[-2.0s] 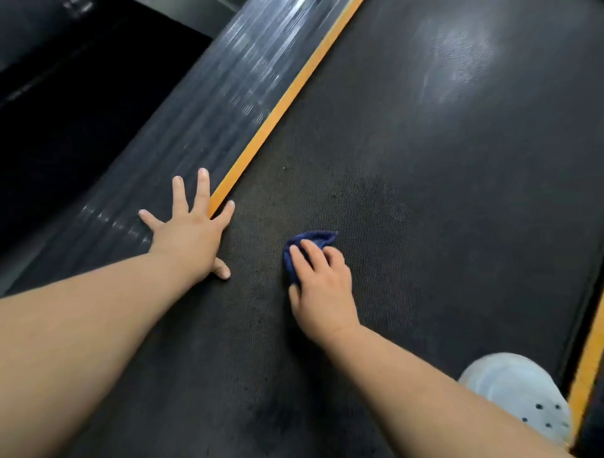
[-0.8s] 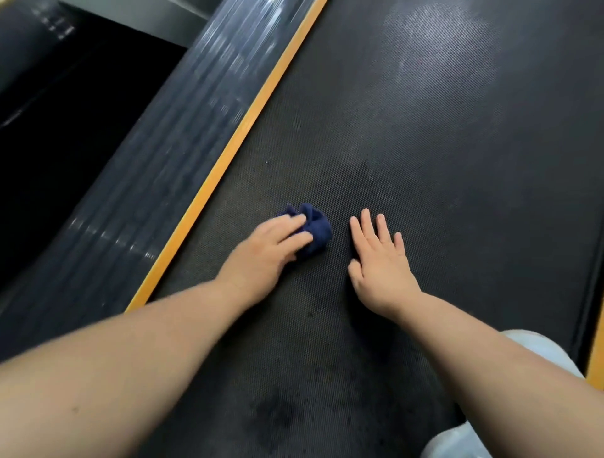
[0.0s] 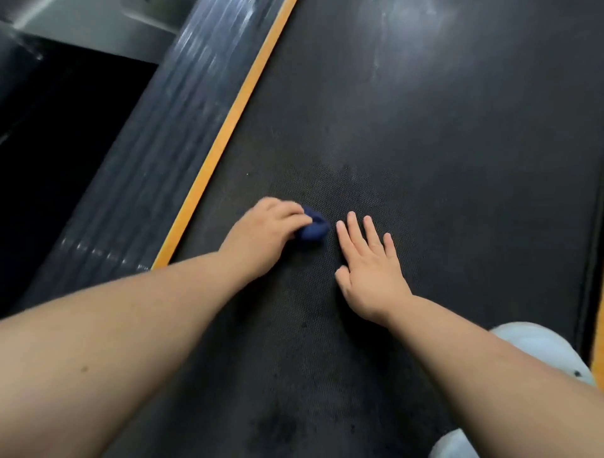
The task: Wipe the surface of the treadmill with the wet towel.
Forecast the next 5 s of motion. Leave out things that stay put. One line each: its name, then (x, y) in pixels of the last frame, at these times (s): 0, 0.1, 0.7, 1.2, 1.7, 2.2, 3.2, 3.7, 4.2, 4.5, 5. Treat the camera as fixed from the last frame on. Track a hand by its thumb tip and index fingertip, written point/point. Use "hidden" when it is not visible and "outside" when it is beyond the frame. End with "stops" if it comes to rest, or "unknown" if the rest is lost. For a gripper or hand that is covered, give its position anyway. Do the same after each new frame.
dark blue towel: (311, 226) (324, 179) (315, 176) (301, 243) (308, 292) (233, 265) (223, 261) (226, 259) (217, 225) (232, 192) (222, 183)
left hand: (292, 231)/(302, 224) (305, 187)/(315, 177) (291, 180)/(306, 168) (277, 247)/(295, 237) (298, 307)/(311, 275) (198, 263)/(167, 201) (195, 265)/(164, 201) (167, 245)/(167, 205) (162, 251)/(167, 202) stops
right hand: (341, 263)/(341, 217) (342, 263)/(343, 217) (342, 264)/(341, 217) (341, 263)/(341, 215) (334, 258)/(335, 216) (252, 292)/(258, 270) (239, 270)/(216, 242) (241, 270)/(222, 256) (233, 232)/(206, 199) (240, 202)/(226, 182) (225, 185)/(220, 185)

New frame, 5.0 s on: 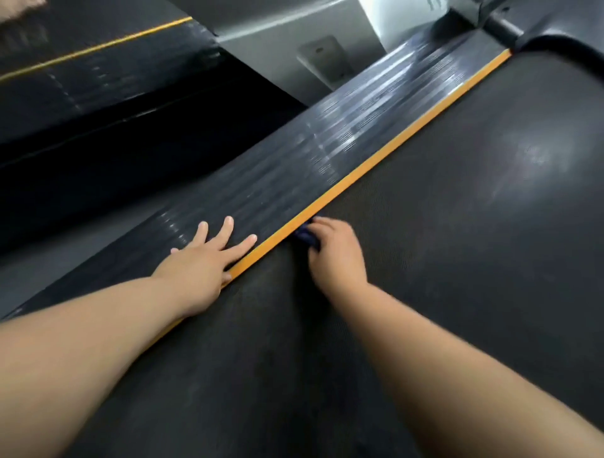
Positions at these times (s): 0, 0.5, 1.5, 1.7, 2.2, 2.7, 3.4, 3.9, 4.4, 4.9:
dark blue towel: (307, 235) (287, 259) (256, 279) (316, 225) (298, 243) (286, 272) (251, 299) (297, 277) (256, 327) (287, 383)
left hand: (228, 269)/(254, 231) (228, 270)/(255, 231) (216, 272)/(253, 229) (224, 271)/(255, 232) (180, 317)/(219, 253) (179, 317)/(220, 253) (180, 316)/(220, 253) (179, 321)/(219, 253) (225, 379)/(250, 279) (266, 348)/(269, 350)
right hand: (310, 239)/(304, 235) (310, 281)/(302, 246) (269, 286)/(262, 262) (327, 245)/(326, 229) (305, 262)/(308, 248) (295, 291)/(295, 277) (261, 307)/(258, 279) (301, 304)/(304, 274) (275, 324)/(266, 328) (312, 363)/(312, 363)

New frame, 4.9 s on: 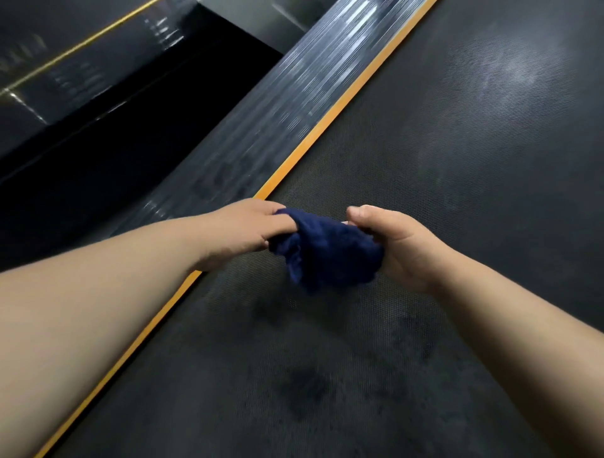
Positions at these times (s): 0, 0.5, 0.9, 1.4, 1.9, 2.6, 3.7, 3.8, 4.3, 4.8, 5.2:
dark blue towel: (327, 251) (302, 253) (300, 258) (284, 223) (278, 199) (251, 234) (241, 265) (287, 194) (261, 236) (256, 232) (218, 287)
left hand: (303, 226)/(305, 236) (279, 259)/(283, 247) (237, 274)/(264, 255) (203, 283)/(201, 218) (189, 287)/(196, 224) (188, 288)/(199, 222) (186, 287)/(198, 220) (186, 288)/(199, 221) (187, 290)/(198, 222) (188, 286)/(190, 230) (182, 277)/(190, 241)
right hand: (344, 219)/(345, 231) (330, 225)/(320, 216) (338, 273)/(335, 262) (300, 227)/(301, 214) (292, 207)/(293, 193) (263, 250)/(262, 241) (260, 269)/(259, 261) (303, 199)/(303, 190) (280, 237)/(273, 225) (274, 241)/(272, 227) (221, 297)/(226, 284)

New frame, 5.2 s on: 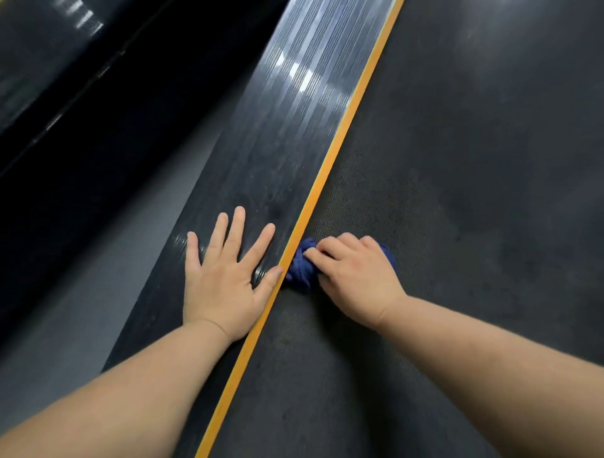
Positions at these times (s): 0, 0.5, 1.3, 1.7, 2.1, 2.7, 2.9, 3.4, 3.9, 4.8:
dark blue towel: (311, 263) (303, 277) (325, 223) (385, 228) (380, 242) (381, 304) (424, 231) (438, 239) (437, 224) (480, 229)
left hand: (275, 264)/(266, 223) (267, 262)/(265, 224) (267, 261)/(263, 220) (284, 262)/(265, 218) (291, 262)/(264, 219) (293, 262)/(272, 218) (307, 276)/(297, 230) (382, 285)/(376, 245) (378, 285)/(374, 246) (420, 291)/(410, 254)
right hand: (323, 273)/(316, 258) (315, 287)/(306, 278) (331, 235)/(327, 223) (397, 210)/(399, 189) (366, 247)/(379, 242) (380, 317)/(382, 309) (422, 239)/(428, 233) (441, 249)/(442, 241) (443, 234)/(445, 223) (488, 241)/(489, 230)

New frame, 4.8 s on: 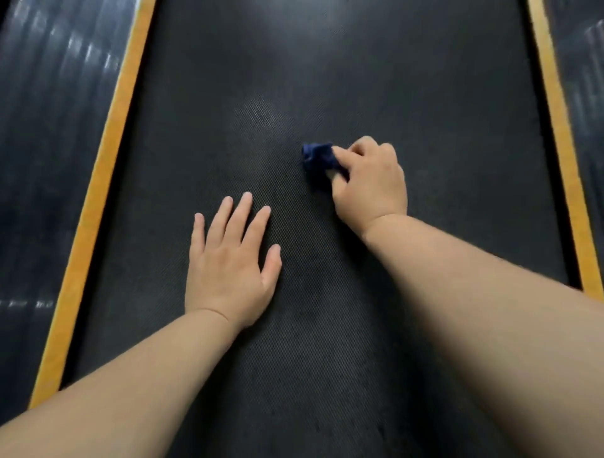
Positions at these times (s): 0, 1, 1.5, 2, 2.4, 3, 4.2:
dark blue towel: (322, 161) (351, 184) (360, 233) (388, 223) (395, 163) (417, 204) (479, 252)
left hand: (275, 246)/(261, 211) (303, 249)/(294, 220) (309, 249)/(297, 221) (346, 257)/(337, 229) (355, 254)/(345, 226) (365, 243)/(350, 218) (419, 286)/(401, 191)
right hand: (333, 169)/(333, 158) (367, 192)/(362, 179) (378, 245)/(373, 229) (407, 241)/(402, 221) (411, 171)/(404, 163) (435, 218)/(432, 195) (530, 233)/(534, 204)

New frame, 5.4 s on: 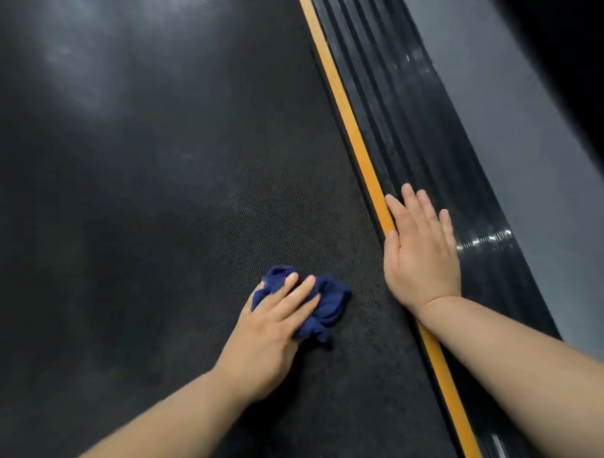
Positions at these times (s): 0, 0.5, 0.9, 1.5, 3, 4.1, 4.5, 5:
dark blue towel: (304, 300) (321, 304) (328, 224) (332, 283) (359, 256) (366, 286) (383, 350) (385, 347)
left hand: (305, 329)/(317, 293) (326, 338)/(332, 303) (339, 243)/(336, 204) (338, 309)/(340, 277) (365, 261)/(376, 227) (368, 296)/(377, 265) (397, 378)/(399, 336) (387, 366)/(399, 330)
right hand: (394, 227)/(392, 193) (394, 229)/(392, 189) (392, 229)/(391, 191) (412, 254)/(410, 214) stops

